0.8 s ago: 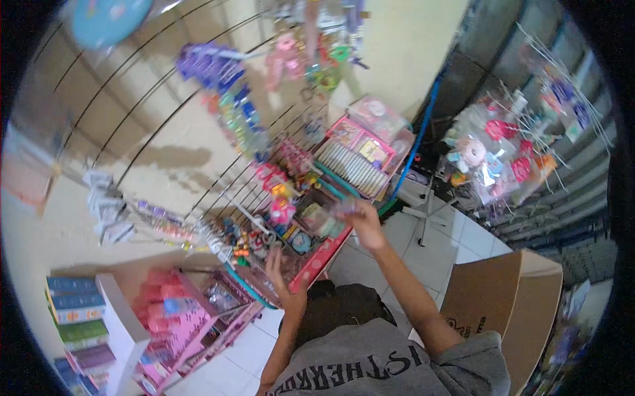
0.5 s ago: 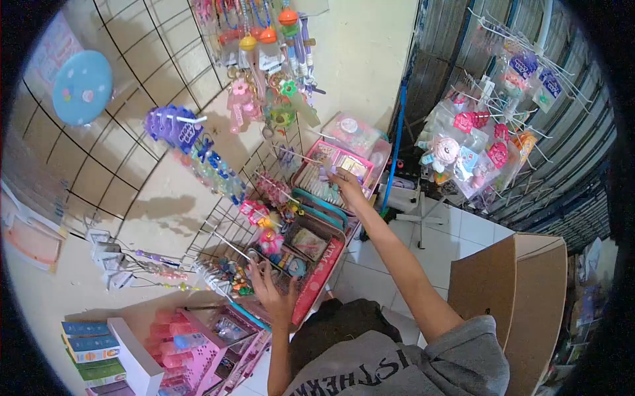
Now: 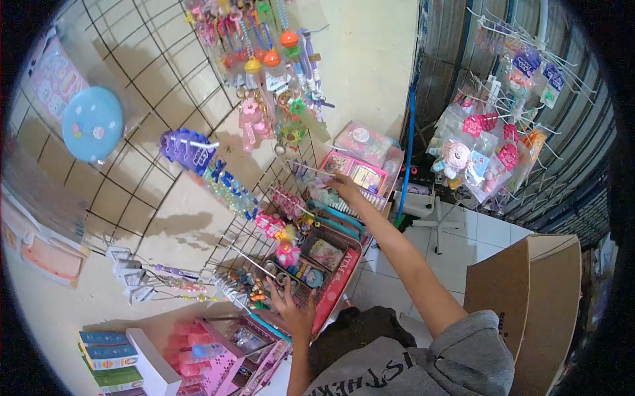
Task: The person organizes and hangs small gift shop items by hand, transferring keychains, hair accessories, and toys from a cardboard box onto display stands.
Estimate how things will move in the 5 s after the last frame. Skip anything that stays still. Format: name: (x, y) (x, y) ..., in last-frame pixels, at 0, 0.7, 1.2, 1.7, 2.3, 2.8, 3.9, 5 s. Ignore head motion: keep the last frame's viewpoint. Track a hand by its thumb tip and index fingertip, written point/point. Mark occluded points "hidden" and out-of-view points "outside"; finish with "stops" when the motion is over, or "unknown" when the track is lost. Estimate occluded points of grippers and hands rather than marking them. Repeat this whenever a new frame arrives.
red bracelet packet with purple card: hidden hidden hidden hidden hidden hidden (589, 306) (350, 193)
blue and white fluffy pom-pom keychain: hidden hidden hidden hidden hidden (510, 310) (543, 283) (317, 312)
left hand: (312, 292)/(289, 279) (340, 294)/(325, 283) (329, 297)/(316, 285) (345, 298)/(331, 286) (513, 263)/(520, 245) (524, 286)/(522, 283) (545, 285)/(547, 274) (308, 319)/(304, 312)
right hand: (326, 181)/(327, 175) (347, 188)/(348, 175) (335, 190)/(335, 173) (318, 188)/(315, 163) (565, 242)/(562, 224) (514, 318)/(520, 307) (576, 307)/(579, 302) (353, 182)/(346, 172)

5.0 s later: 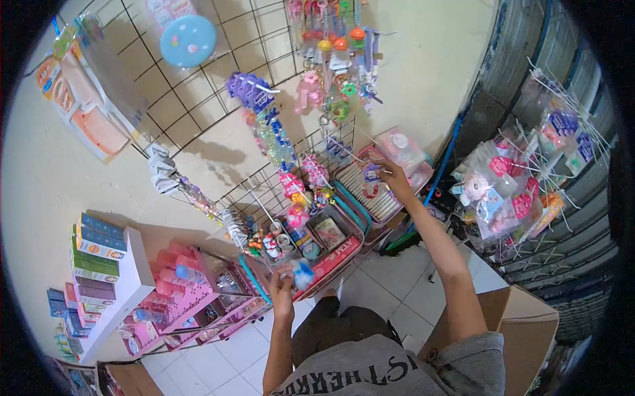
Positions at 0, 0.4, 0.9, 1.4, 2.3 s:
red bracelet packet with purple card: (371, 180) (363, 175) (342, 156) stops
blue and white fluffy pom-pom keychain: (302, 273) (301, 268) (295, 262) (296, 257) (318, 249)
left hand: (292, 275)/(291, 268) (289, 266)/(290, 261) (271, 257)/(277, 253) (270, 249)/(279, 245) (306, 268)/(306, 260)
right hand: (376, 173)/(374, 163) (368, 168)/(366, 159) (356, 156)/(357, 147) (327, 242)/(312, 248) (326, 221)/(328, 211)

